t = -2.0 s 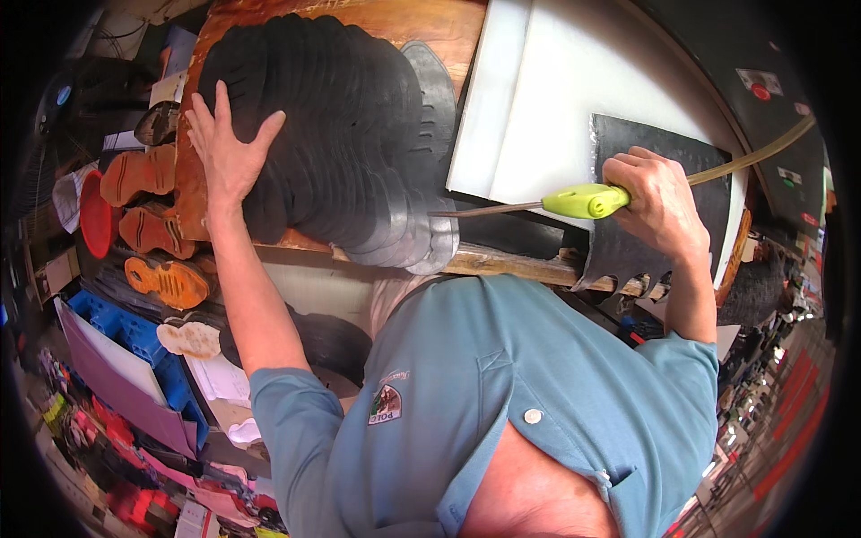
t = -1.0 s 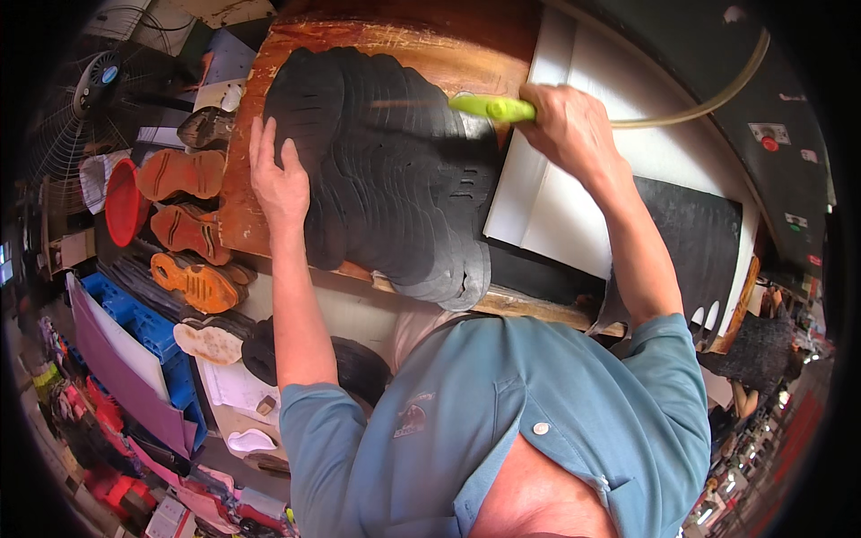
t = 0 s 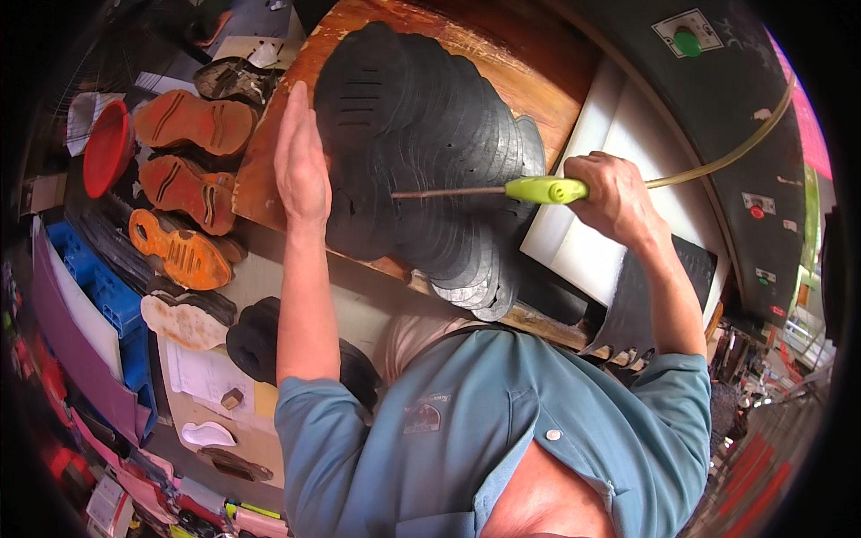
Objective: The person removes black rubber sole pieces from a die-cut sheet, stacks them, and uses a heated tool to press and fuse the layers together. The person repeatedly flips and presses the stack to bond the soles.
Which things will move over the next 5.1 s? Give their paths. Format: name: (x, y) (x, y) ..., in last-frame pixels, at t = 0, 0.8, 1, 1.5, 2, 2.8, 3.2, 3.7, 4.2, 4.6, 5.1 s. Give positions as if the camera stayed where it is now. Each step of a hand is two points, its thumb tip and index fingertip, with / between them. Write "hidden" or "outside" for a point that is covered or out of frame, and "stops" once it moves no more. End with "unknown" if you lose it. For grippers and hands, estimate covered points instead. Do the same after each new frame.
lime green air gun with hose: (548, 191) (611, 97) (621, 92) outside stops
stack of black rubber soles: (417, 168) (416, 168) (417, 170) (437, 183) (453, 196) (481, 169) (459, 168) (426, 172) (413, 158) (481, 155) (525, 220)
left hand: (295, 120)/(296, 86) (329, 107)/(284, 101) (344, 114)/(292, 102) (392, 140)/(344, 101) (445, 170)/(398, 125) (434, 201)/(453, 118) (437, 200)/(465, 118) (441, 192)/(449, 122) (419, 188)/(398, 128) (489, 178)/(454, 126) (436, 242)/(415, 206)
right hand: (567, 188)/(576, 181) (602, 109)/(620, 92) (579, 122)/(605, 92) (487, 157)/(515, 136) (471, 151)/(474, 138) (584, 148)/(566, 107) (544, 141)/(529, 107) (451, 179)/(466, 101) (451, 180)/(470, 101) (501, 241)/(488, 156) (539, 289)/(500, 217)

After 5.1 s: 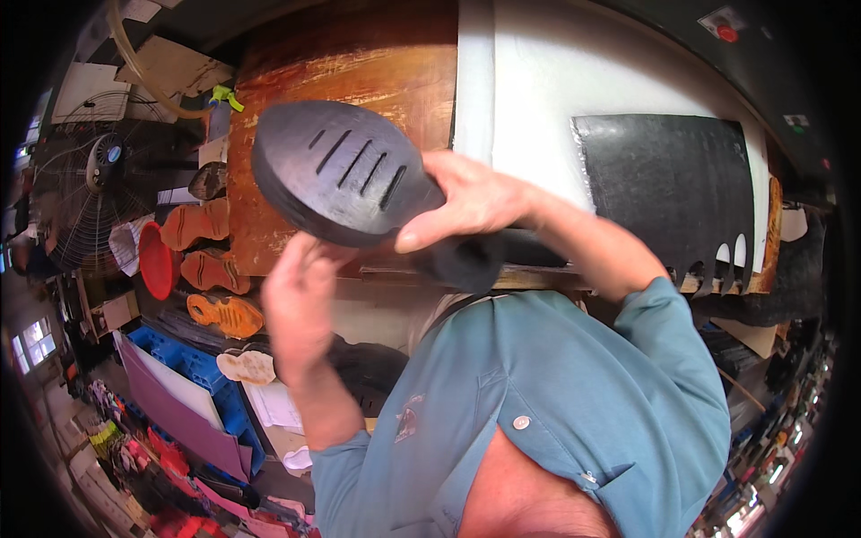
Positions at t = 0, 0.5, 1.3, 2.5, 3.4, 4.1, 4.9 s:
lime green air gun with hose: (225, 97) (225, 97) (225, 97) (225, 97) (225, 97) (281, 126) (360, 172)
stack of black rubber soles: (377, 195) (431, 248) (421, 202) (407, 200) (390, 201) (394, 195) (389, 229)
left hand: (305, 250)/(304, 227) (391, 275)/(385, 200) (392, 216)/(372, 191) (384, 240)/(358, 198) (409, 230)/(365, 174) (348, 211)/(310, 180) (275, 178)/(337, 150)
right hand: (400, 252)/(373, 200) (469, 271)/(383, 237) (437, 265)/(443, 218) (445, 249)/(434, 254) (476, 191)/(477, 187) (199, 128)/(194, 121) (474, 258)/(444, 187)

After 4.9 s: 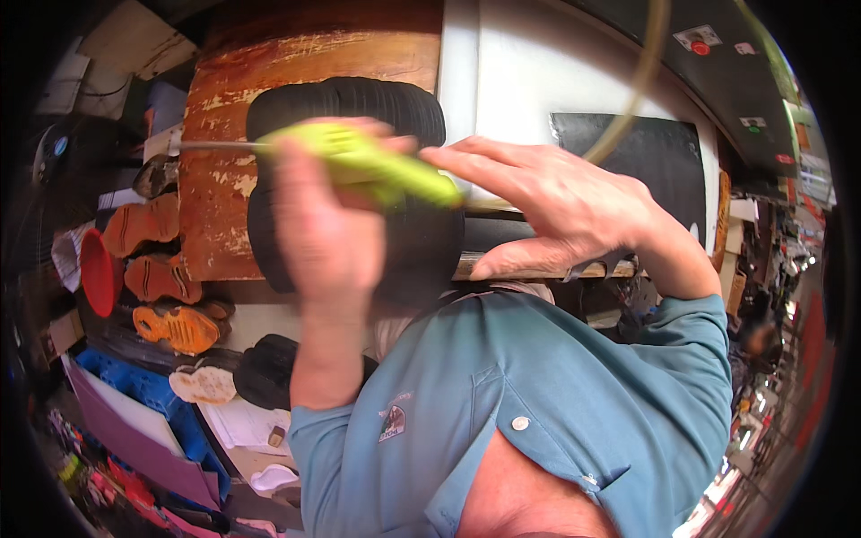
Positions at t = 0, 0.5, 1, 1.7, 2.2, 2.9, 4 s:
lime green air gun with hose: (343, 155) (529, 179) (503, 177) (545, 176) (556, 182) (570, 204) (452, 174)
stack of black rubber soles: (383, 215) (352, 189) (352, 191) (353, 190) (345, 193) (339, 190) (336, 189)
left hand: (259, 151)/(333, 123) (281, 198)/(250, 171) (308, 196)/(274, 156) (363, 219)/(319, 160) (338, 214)/(306, 165) (319, 209)/(261, 175) (245, 183)/(222, 161)
right hand: (478, 244)/(445, 171) (548, 185)/(552, 165) (534, 177)/(534, 161) (570, 173)/(571, 157) (581, 188)/(578, 171) (594, 202)/(595, 189) (484, 168)/(492, 153)

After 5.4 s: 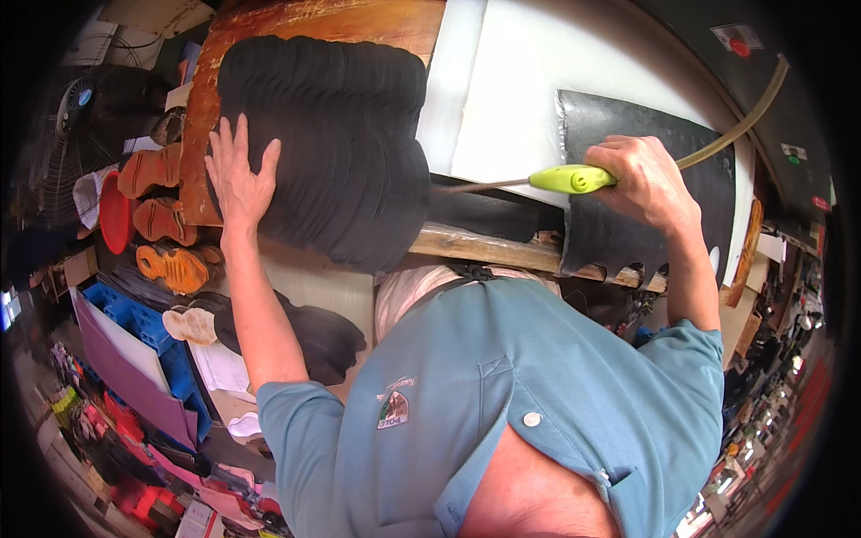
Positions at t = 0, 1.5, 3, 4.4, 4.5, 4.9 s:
lime green air gun with hose: (572, 179) (407, 115) (569, 148) (467, 99) (444, 87) (372, 88)
left hand: (276, 145)/(240, 115) (228, 140)/(221, 118) (240, 143)/(222, 116) (237, 150)/(229, 123) (233, 150)/(229, 124) (219, 154)/(216, 125)
right hand: (596, 173)/(601, 160) (431, 123)/(434, 107) (585, 159)/(592, 149) (479, 102)/(491, 92) (454, 96)/(466, 83) (398, 89)/(402, 75)

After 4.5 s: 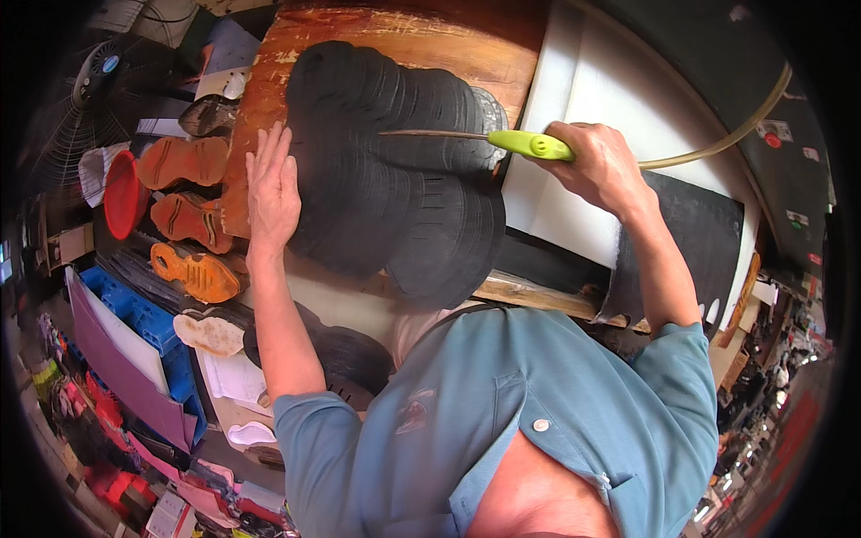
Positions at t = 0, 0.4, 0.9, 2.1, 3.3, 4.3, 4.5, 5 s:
lime green air gun with hose: (530, 144) (463, 131) (464, 191) (631, 235) (608, 257) (528, 201) (512, 122) (516, 72)
stack of black rubber soles: (393, 172) (384, 167) (387, 170) (386, 172) (375, 168) (382, 168) (391, 168) (391, 161)
left hand: (291, 160)/(287, 129) (273, 161)/(272, 128) (275, 159)/(274, 125) (317, 157)/(290, 117) (306, 154)/(290, 119) (293, 152)/(287, 122) (306, 156)/(304, 125) (307, 161)/(308, 130)
right hand: (538, 155)/(550, 145) (490, 138)/(495, 124) (495, 193)/(490, 179) (643, 240)/(651, 235) (632, 259)/(635, 252) (557, 210)/(559, 198) (529, 139)/(544, 133) (525, 88)/(541, 84)

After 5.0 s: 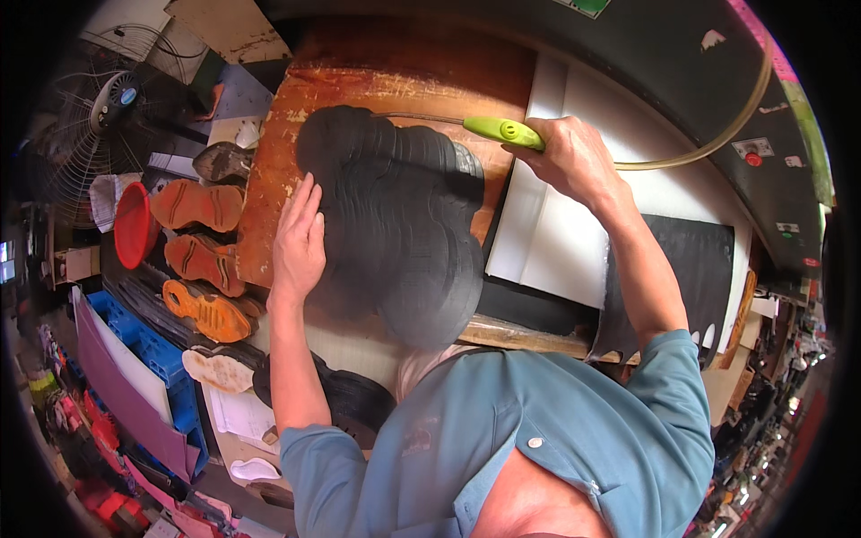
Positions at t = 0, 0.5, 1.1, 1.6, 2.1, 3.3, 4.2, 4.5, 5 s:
lime green air gun with hose: (504, 132) (438, 239) (540, 139) hidden hidden hidden hidden hidden hidden
stack of black rubber soles: (393, 218) (383, 222) (394, 223) (385, 224) (387, 226) (367, 207) (359, 191) (397, 184) (398, 217)
left hand: (316, 216)/(317, 187) (255, 211)/(277, 177) (310, 212)/(293, 180) (309, 212)/(299, 182) (308, 211)/(298, 181) (325, 220)/(317, 192) (352, 285)/(318, 216) (365, 250)/(344, 188) (359, 267)/(348, 209)
right hand: (512, 147)/(527, 141) (478, 236)/(475, 222) (556, 146)/(560, 131) unknown

